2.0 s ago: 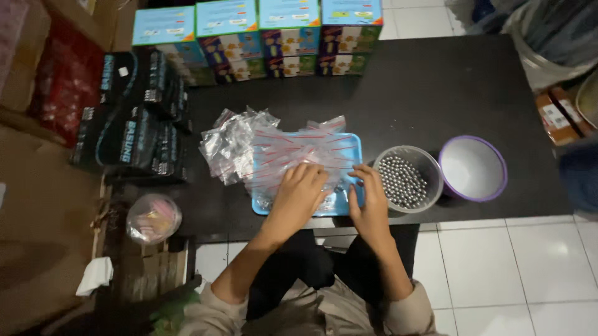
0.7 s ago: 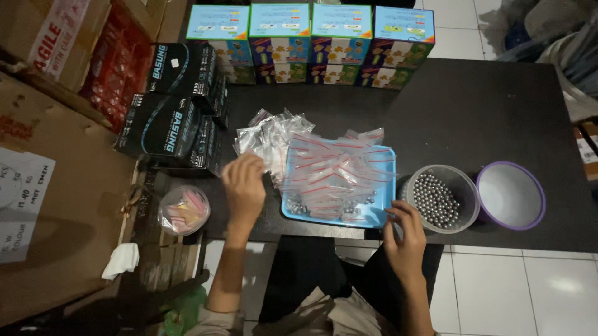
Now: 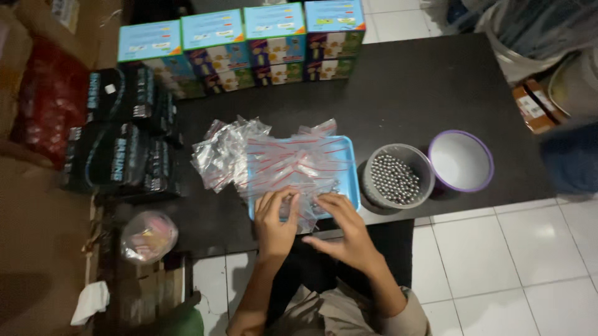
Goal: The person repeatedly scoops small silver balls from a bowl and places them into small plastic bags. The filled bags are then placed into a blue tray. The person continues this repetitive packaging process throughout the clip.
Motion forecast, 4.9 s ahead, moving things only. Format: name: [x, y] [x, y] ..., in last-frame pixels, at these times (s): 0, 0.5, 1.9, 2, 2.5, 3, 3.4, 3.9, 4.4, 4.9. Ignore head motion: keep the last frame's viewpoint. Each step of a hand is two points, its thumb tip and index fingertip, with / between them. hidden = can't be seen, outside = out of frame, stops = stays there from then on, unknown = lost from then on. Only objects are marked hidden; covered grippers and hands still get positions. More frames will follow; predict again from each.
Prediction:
small clear zip bag: [303, 213] [340, 211] [352, 215] [349, 214] [361, 210] [362, 206] [359, 198] stops
left hand: [296, 195]/[297, 194] [332, 209]/[328, 205] [355, 209]/[343, 214] [352, 211]/[341, 217] [379, 226]/[372, 204] [387, 212]/[377, 206] [382, 197]/[371, 197] [382, 199]/[372, 197] [382, 201]/[373, 199] [372, 197]/[364, 195]
right hand: [304, 239]/[314, 203] [352, 206]/[346, 208] [361, 237]/[358, 232] [356, 227]/[356, 226] [368, 228]/[367, 226] [400, 174]/[395, 163] [395, 169]/[387, 162] [386, 180]/[381, 170] [382, 179]/[376, 174] [371, 199]/[369, 192]

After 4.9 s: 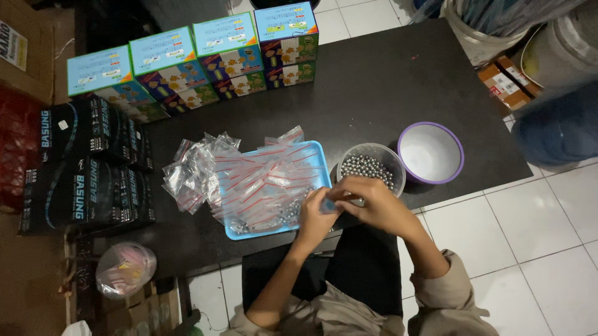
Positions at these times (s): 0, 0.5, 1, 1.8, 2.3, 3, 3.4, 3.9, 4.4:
right hand: [335, 207]/[332, 200] [349, 176]/[350, 166] [347, 176]/[349, 171] [332, 202]/[327, 193] [340, 174]/[343, 168] [349, 190]/[346, 182] [354, 193]/[351, 184] [355, 193]/[355, 187] [335, 206]/[333, 201]

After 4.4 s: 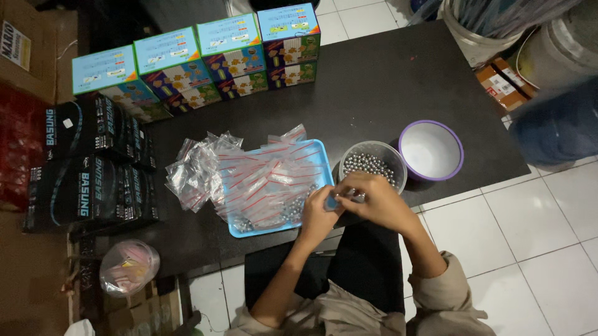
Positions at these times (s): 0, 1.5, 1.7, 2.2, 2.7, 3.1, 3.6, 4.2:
left hand: [344, 199]/[339, 196] [352, 198]/[343, 199] [352, 198]/[343, 198] [349, 198]/[343, 198] [350, 200]/[342, 196] [340, 193]/[333, 193] [344, 193]/[336, 194] [338, 188]/[331, 191]
right hand: [339, 201]/[337, 196] [360, 194]/[356, 189] [358, 192]/[355, 189] [354, 194]/[355, 188] [341, 190]/[341, 189] [368, 180]/[363, 179] [359, 193]/[355, 189] [352, 213]/[353, 208]

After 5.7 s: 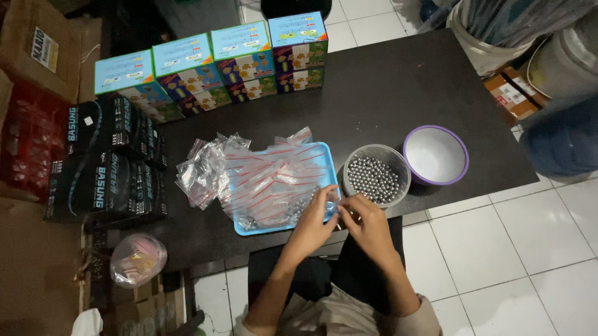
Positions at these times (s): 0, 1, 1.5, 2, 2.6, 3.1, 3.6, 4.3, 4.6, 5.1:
small clear zip bag: [334, 207] [327, 213] [320, 208] [309, 195] [284, 200] stops
small clear zip bag: hidden hidden hidden hidden hidden [183, 183] [179, 188] [195, 212] [254, 230] [268, 235]
left hand: [335, 216]/[337, 186] [326, 208]/[328, 208] [314, 203]/[314, 185] [299, 194]/[306, 177] [216, 220]/[214, 215] [210, 199]/[216, 191] [212, 198]/[214, 194] [206, 206]/[204, 206] [254, 222]/[253, 223] [270, 239]/[272, 225]
right hand: [338, 209]/[336, 205] [335, 207]/[332, 204] [336, 200]/[332, 199] [320, 197]/[323, 180] [324, 203]/[316, 196] [316, 208]/[308, 215] [311, 208]/[303, 210] [309, 210]/[301, 211] [264, 222]/[268, 231] [271, 230]/[282, 240]

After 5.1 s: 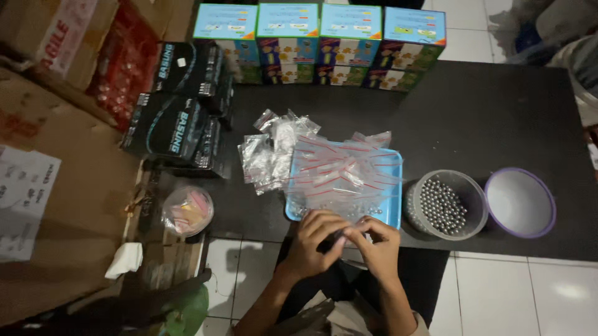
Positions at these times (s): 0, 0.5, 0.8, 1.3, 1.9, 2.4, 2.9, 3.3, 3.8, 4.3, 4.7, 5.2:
small clear zip bag: [346, 233] [366, 233] [366, 235] [377, 245] [379, 242] [370, 243] [373, 243] [400, 249] [408, 249] [414, 249] [415, 237] [411, 226]
left hand: [343, 237]/[349, 223] [350, 230]/[361, 233] [359, 228]/[361, 234] [369, 240]/[370, 240] [373, 236]/[367, 235] [367, 235]/[359, 232] [369, 250]/[378, 225] [412, 272]/[396, 257] [432, 263]/[415, 255] [437, 259]/[422, 253] [437, 237]/[422, 239] [431, 223]/[419, 225]
right hand: [344, 228]/[351, 241] [380, 227]/[378, 244] [372, 240]/[371, 231] [383, 248]/[384, 245] [393, 235]/[389, 241] [377, 253]/[373, 252] [379, 257]/[369, 248] [411, 270]/[388, 258] [474, 246]/[467, 227] [450, 230]/[450, 220] [457, 229]/[456, 223] [450, 224]/[450, 219]

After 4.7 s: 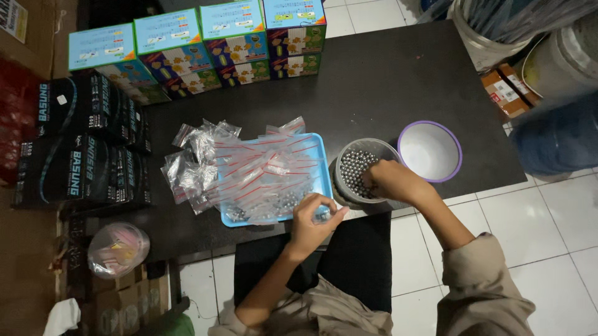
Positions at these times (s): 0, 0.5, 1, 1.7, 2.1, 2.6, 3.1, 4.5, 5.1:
small clear zip bag: [322, 214] [322, 203] [319, 202] [330, 207] [321, 199] [323, 200] [319, 204] stops
left hand: [346, 207]/[334, 212] [343, 195]/[332, 200] [334, 201]/[330, 198] [354, 199]/[344, 204] [341, 192]/[332, 194] [343, 197]/[335, 197] [340, 200]/[332, 199] stops
right hand: [376, 193]/[375, 188] [354, 192]/[352, 187] [321, 209]/[328, 207] [366, 198]/[369, 188] [368, 194]/[371, 188] [364, 191]/[367, 188] [363, 189]/[368, 181] [356, 193]/[354, 189] [358, 194]/[356, 188]

